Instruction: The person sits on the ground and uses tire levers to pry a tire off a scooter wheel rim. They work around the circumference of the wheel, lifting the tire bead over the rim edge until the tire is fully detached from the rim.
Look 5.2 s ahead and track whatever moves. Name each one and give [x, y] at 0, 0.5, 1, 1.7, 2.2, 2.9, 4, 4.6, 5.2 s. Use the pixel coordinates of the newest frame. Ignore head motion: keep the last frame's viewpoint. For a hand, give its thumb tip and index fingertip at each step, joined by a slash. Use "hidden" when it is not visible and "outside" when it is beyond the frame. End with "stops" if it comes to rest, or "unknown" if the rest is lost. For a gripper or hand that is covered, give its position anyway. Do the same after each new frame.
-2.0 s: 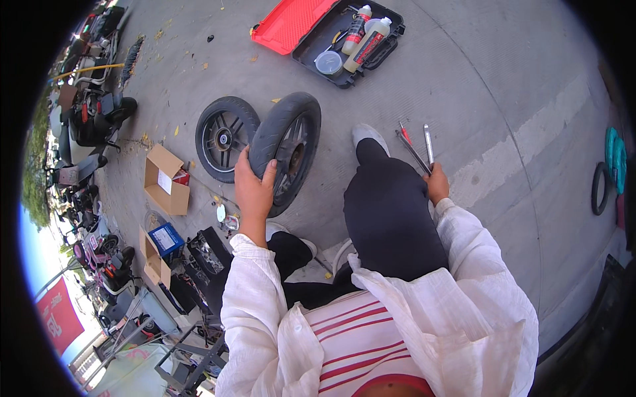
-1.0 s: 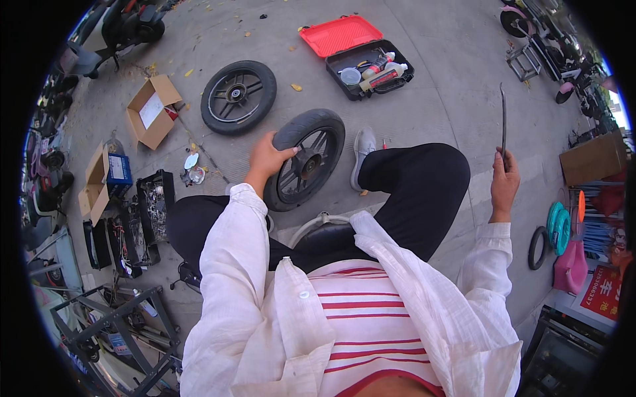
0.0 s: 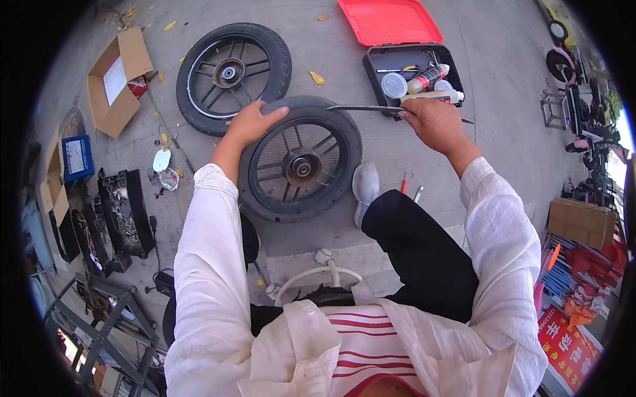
scooter wheel with worn gray tire: [301, 163] [312, 170] [314, 172] [317, 169] [316, 168] [317, 169] [321, 170] [314, 168] [311, 171]
metal tire lever: [396, 109] [394, 113] [372, 111] [327, 84] [313, 90] [326, 132] [326, 149] [301, 169] [292, 189]
metal tire lever: [418, 196] [418, 196] [418, 196] [418, 196] [418, 196] [418, 196] [418, 196] [418, 196] [401, 214]
left hand: [284, 110]/[261, 104] [289, 123]/[273, 124] [286, 129]/[268, 125] [291, 133]/[278, 139] [293, 130]/[281, 140] [292, 127]/[279, 133] [288, 209]/[273, 205] [308, 164]/[290, 164] [295, 168]/[285, 167]
right hand: [403, 112]/[408, 108] [401, 117]/[407, 115] [375, 114]/[385, 110] [329, 87]/[336, 79] [314, 100]/[317, 95] [335, 139]/[349, 139] [333, 160]/[343, 157] [305, 222]/[316, 213] [398, 228]/[405, 230]

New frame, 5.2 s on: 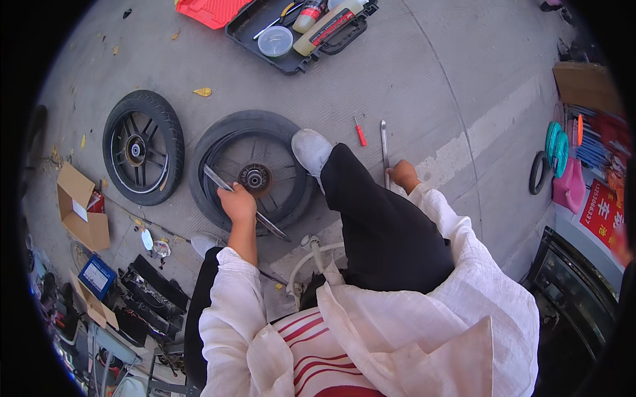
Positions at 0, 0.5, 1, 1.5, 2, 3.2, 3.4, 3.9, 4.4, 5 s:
metal tire lever: [245, 202] [247, 211] [223, 209] [234, 202] [235, 201] [234, 191] [230, 187] [245, 203] [243, 200] hidden
metal tire lever: [385, 155] [388, 149] [284, 71] [225, 81] [236, 91] [268, 155] [270, 144] [263, 148] [271, 126] [241, 77]
left hand: [236, 184]/[230, 187] [230, 166]/[196, 165] [227, 135]/[210, 131] [226, 130]/[217, 127] [224, 132]/[211, 127] [239, 173]/[206, 177] [219, 153]/[183, 161] [223, 161]/[192, 173] [223, 163]/[194, 173] unknown
right hand: [387, 171]/[397, 170] [393, 169]/[396, 166] [291, 72]/[294, 63] [231, 93]/[235, 79] [241, 111]/[245, 105] [290, 170]/[300, 162] [292, 155]/[302, 147] [285, 156]/[294, 147] [292, 124]/[293, 114] [251, 71]/[258, 59]

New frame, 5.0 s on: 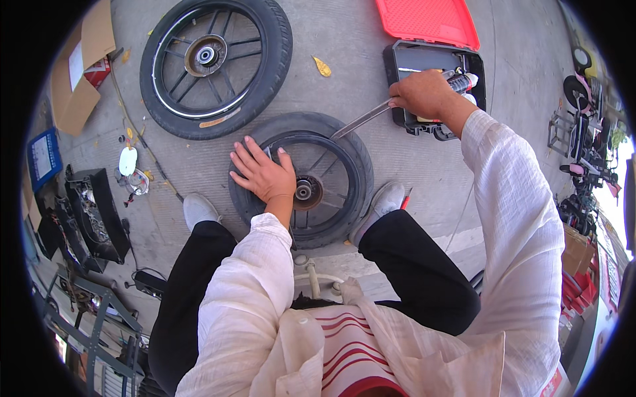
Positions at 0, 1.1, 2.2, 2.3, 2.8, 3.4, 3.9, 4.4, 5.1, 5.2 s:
metal tire lever: [388, 105] [391, 145] [363, 197] [362, 199] [338, 183] [413, 164] [402, 121] [414, 149] [405, 153] [408, 158]
right hand: [393, 105]/[402, 99] [396, 152]/[414, 158] [363, 217]/[374, 224] [363, 218]/[372, 225] [340, 212]/[351, 210] [434, 173]/[435, 167] [412, 116]/[428, 111] [421, 149]/[439, 151] [415, 148]/[432, 147] [416, 155]/[434, 156]

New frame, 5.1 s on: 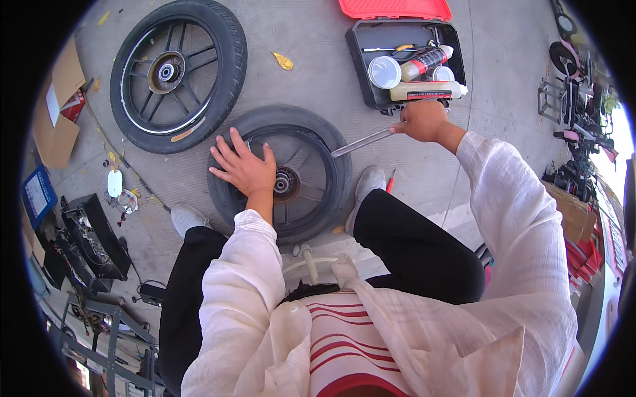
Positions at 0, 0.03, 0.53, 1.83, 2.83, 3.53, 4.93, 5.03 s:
metal tire lever: [382, 135] [385, 141] [386, 157] [374, 178] [382, 134] [376, 162] [354, 142] [349, 142]
left hand: [263, 146]/[230, 130] [265, 145]/[233, 128] [254, 151]/[215, 148] [305, 180]/[292, 162] [305, 176]/[290, 161] [306, 177]/[292, 162] [270, 114]/[251, 99] [266, 111]/[245, 105]
right hand: [390, 129]/[410, 126] [393, 137]/[413, 135] [391, 158]/[412, 166] [389, 184]/[386, 182] [385, 138]/[404, 139] [378, 166]/[380, 177] [349, 162]/[354, 162] [342, 167]/[348, 159]

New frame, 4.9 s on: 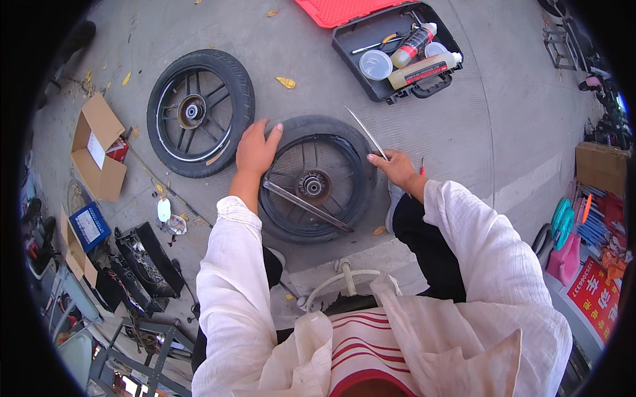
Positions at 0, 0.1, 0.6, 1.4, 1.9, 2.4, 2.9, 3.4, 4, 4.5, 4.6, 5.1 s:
scooter wheel with worn gray tire: [313, 182] [311, 182] [307, 189] [284, 239] [288, 241] [281, 241] [267, 229] [249, 226] [243, 227] [243, 239] [247, 237] [258, 248]
metal tire lever: [307, 205] [305, 207] [297, 221] [334, 232] stops
metal tire lever: [372, 140] [368, 142] [351, 121] [424, 264] [389, 273] [329, 284] [333, 258] [283, 288] [274, 208] [275, 248] [273, 266] [295, 239]
left hand: [283, 129]/[267, 122] [281, 128]/[266, 129] [233, 185]/[229, 175] [280, 237]/[242, 206] [288, 240]/[256, 214] [271, 238]/[247, 216] [244, 226]/[217, 199] [215, 225]/[191, 203] [206, 228]/[184, 206] [213, 249]/[187, 231] [211, 249]/[189, 229] [226, 251]/[206, 237]
right hand: [371, 159]/[379, 160] [367, 166]/[374, 159] [358, 172]/[360, 149] [441, 273]/[441, 257] [411, 281]/[410, 272] [357, 282]/[356, 270] [347, 273]/[348, 258] [300, 306]/[316, 293] [301, 225]/[307, 214] [294, 260]/[310, 263] [285, 280]/[302, 289] [312, 252]/[327, 240]

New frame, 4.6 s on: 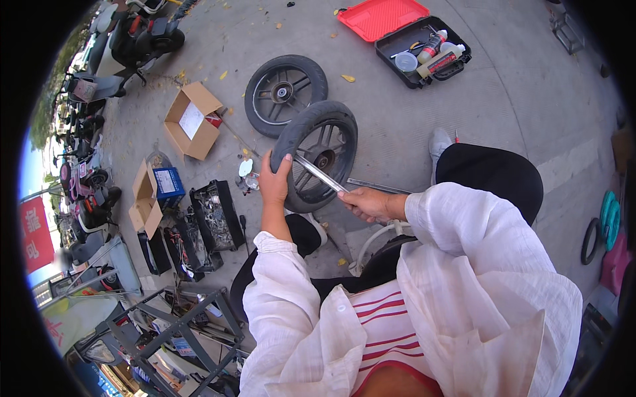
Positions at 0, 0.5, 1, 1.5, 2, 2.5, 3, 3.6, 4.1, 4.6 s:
scooter wheel with worn gray tire: [315, 157] [322, 164] [318, 167] [329, 164] [314, 164] [318, 174] [331, 175] [339, 150] stops
metal tire lever: [331, 182] [351, 167] [341, 183] [354, 142] [348, 196] [407, 146] [425, 105] [416, 89] [404, 118] [338, 130]
left hand: [287, 155]/[272, 149] [299, 151]/[284, 157] [297, 166]/[277, 153] [317, 149]/[295, 136] [287, 155]/[272, 146] [294, 166]/[273, 169] [328, 151]/[294, 139] [319, 159]/[293, 139] [326, 149]/[301, 136] [323, 145]/[300, 134]
right hand: [339, 195]/[353, 209] [363, 174]/[377, 175] [351, 194]/[367, 199] [373, 157]/[386, 139] [370, 206]/[373, 203] [423, 147]/[422, 133] [440, 116]/[451, 104] [442, 94]/[449, 92] [421, 122]/[429, 115] [364, 113]/[368, 114]

